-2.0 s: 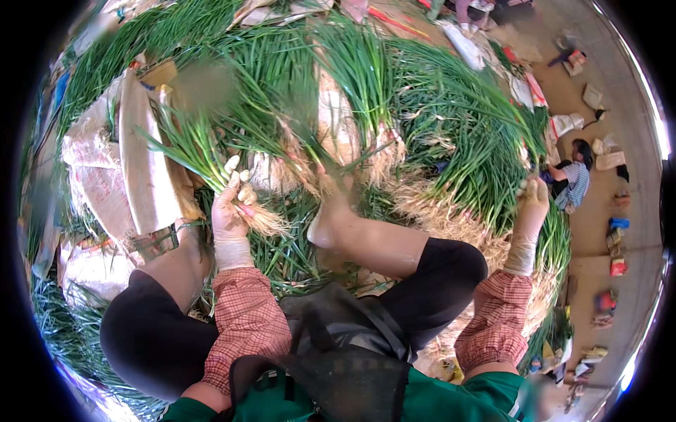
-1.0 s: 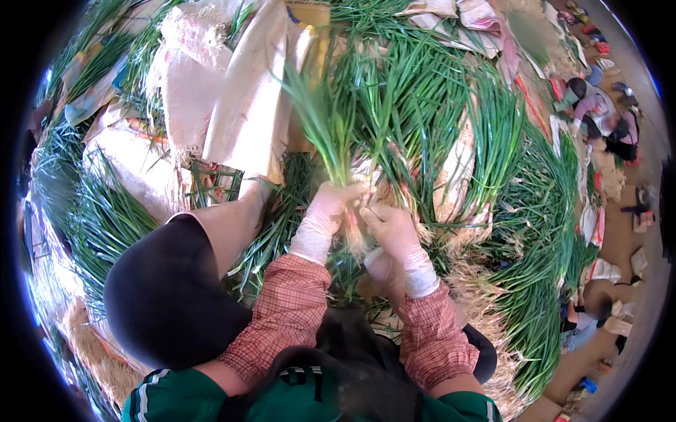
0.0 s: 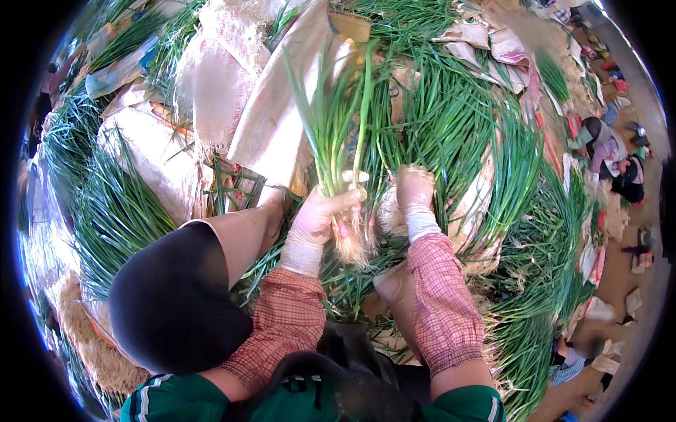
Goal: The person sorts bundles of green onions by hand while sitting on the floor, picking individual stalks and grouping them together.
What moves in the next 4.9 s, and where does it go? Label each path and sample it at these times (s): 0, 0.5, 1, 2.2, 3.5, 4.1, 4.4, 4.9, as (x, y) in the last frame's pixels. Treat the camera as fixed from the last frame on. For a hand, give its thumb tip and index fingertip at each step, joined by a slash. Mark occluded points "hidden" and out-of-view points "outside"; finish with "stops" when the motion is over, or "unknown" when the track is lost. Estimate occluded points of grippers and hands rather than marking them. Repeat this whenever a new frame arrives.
bunch of green onions: (334, 158) (316, 151) (315, 162) (326, 183) (308, 165) (301, 162) (263, 147) (316, 170)
left hand: (357, 194)/(360, 177) (331, 191)/(332, 185) (339, 185)/(342, 171) (340, 222)/(338, 214) (325, 210)/(321, 204) (316, 202)/(319, 195) (279, 176)/(286, 169) (338, 215)/(336, 215)
right hand: (405, 178)/(405, 174) (330, 156)/(339, 159) (389, 254)/(393, 256) (348, 242)/(347, 247) (344, 190)/(330, 193) (315, 215)/(315, 209) (328, 230)/(325, 237) (344, 223)/(340, 225)

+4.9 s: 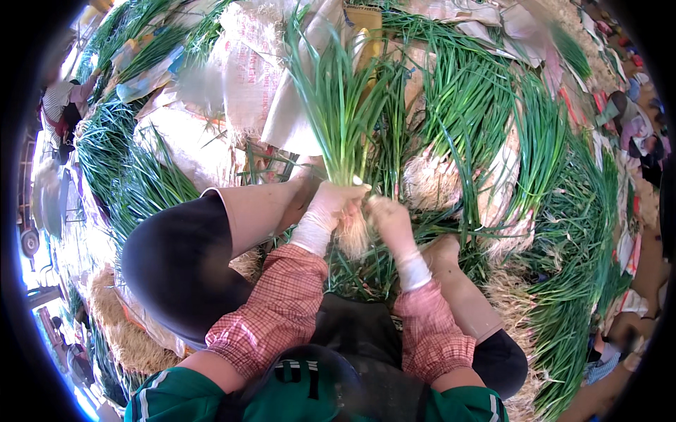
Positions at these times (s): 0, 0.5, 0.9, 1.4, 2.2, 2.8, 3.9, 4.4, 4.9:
bunch of green onions: (342, 146) (314, 136) (340, 151) (356, 147) (330, 138) (387, 144) (400, 155) (407, 160) (400, 163)
clump of green onions with roots: (452, 116) (452, 116) (452, 116) (452, 116) (452, 116) (463, 114) (470, 111) stops
left hand: (365, 188)/(363, 189) (333, 170)/(333, 171) (363, 190)/(357, 190) (365, 187)/(363, 187) (341, 165)/(344, 162) (404, 181)/(408, 167) (418, 190)/(426, 191) (419, 189)/(427, 194) (419, 196)/(422, 198)
right hand: (371, 195)/(369, 200) (367, 196)/(365, 197) (365, 202)/(368, 205) (392, 183)/(389, 185) (382, 186)/(396, 185) (445, 173)/(451, 145) (485, 201)/(491, 203) (454, 201)/(444, 204) (437, 190)/(431, 190)

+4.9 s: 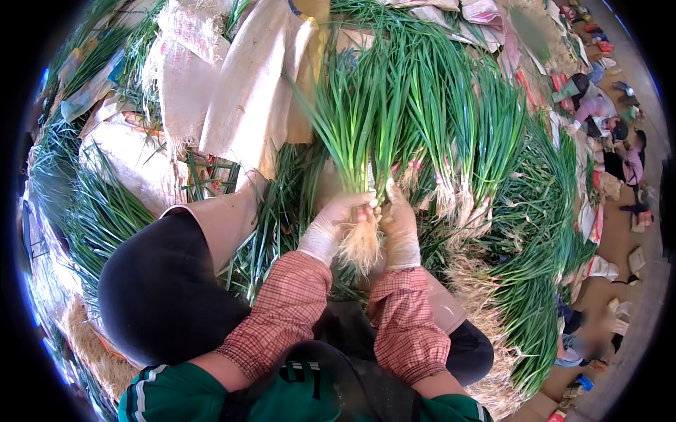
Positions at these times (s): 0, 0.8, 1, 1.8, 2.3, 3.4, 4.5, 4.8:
bunch of green onions: (353, 160) (357, 154) (356, 157) (351, 159) (364, 159) (393, 166) (392, 166) (385, 161)
left hand: (374, 195)/(378, 196) (360, 183)/(366, 182) (361, 193)/(364, 194) (356, 193)/(364, 199) (367, 201)/(372, 198) (402, 206)/(407, 201) (399, 203)/(402, 204) (400, 200)/(403, 192)
right hand: (393, 185)/(386, 185) (381, 186)/(380, 183) (447, 188)/(450, 192) (374, 194)/(373, 187) (400, 185)/(386, 187) (460, 170)/(464, 179) (402, 204)/(396, 204) (449, 195)/(453, 198)

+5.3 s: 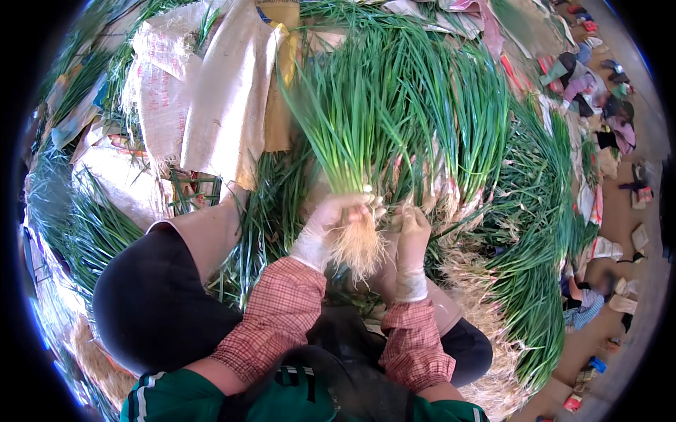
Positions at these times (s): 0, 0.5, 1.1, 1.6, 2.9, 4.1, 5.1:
bunch of green onions: (344, 160) (309, 160) (303, 158) (312, 161) (357, 164) (327, 155) (380, 165)
left hand: (361, 195)/(366, 192) (323, 191)/(332, 192) (314, 190)/(320, 182) (319, 192)/(323, 202) (370, 200)/(379, 195) (337, 188)/(346, 182) (391, 207)/(399, 200)
right hand: (398, 205)/(390, 208) (392, 206)/(390, 205) (340, 198)/(335, 201) (346, 195)/(339, 198) (433, 195)/(435, 198) (366, 176)/(369, 163) (492, 231)/(495, 225)

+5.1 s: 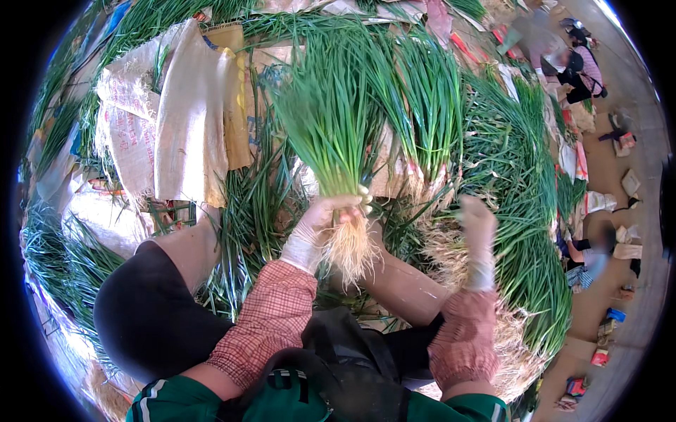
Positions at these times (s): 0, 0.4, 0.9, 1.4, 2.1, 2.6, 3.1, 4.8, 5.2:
bunch of green onions: (337, 160) (325, 164) (318, 164) (318, 168) (331, 166) stops
left hand: (354, 199)/(362, 191) (348, 197)/(351, 190) (343, 198)/(348, 192) (335, 203)/(341, 199) (351, 201)/(358, 193) (346, 199)/(352, 195) (348, 203)/(356, 196) (349, 204)/(354, 198) (340, 201)/(352, 190)
right hand: (466, 204)/(469, 198) (402, 177)/(405, 178) (383, 198)/(387, 200) (349, 198)/(349, 203) (499, 217)/(503, 212) (364, 197)/(362, 201) (369, 196)/(361, 199) (360, 187)/(356, 190) (416, 173)/(421, 172)

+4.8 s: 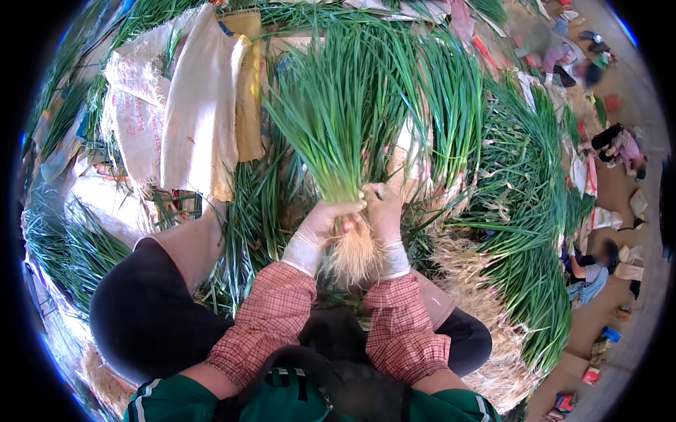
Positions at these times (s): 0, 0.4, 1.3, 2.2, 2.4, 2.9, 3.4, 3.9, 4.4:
bunch of green onions: (338, 165) (337, 167) (268, 159) (267, 159) (284, 160) (301, 170) (297, 172) (287, 168) (285, 169)
left hand: (355, 207)/(360, 200) (346, 203)/(359, 193) (277, 194)/(295, 174) (283, 193)/(298, 184) (297, 194)/(313, 183) (322, 203)/(332, 202) (319, 206)/(324, 198) (298, 205)/(316, 193) (294, 201)/(312, 199)
right hand: (367, 189)/(363, 191) (425, 177)/(429, 177) (326, 185)/(331, 176) (396, 155)/(392, 153) (419, 173)/(414, 171) (360, 208)/(353, 209) (336, 199)/(334, 198) (340, 175)/(337, 166) (321, 187)/(318, 179)

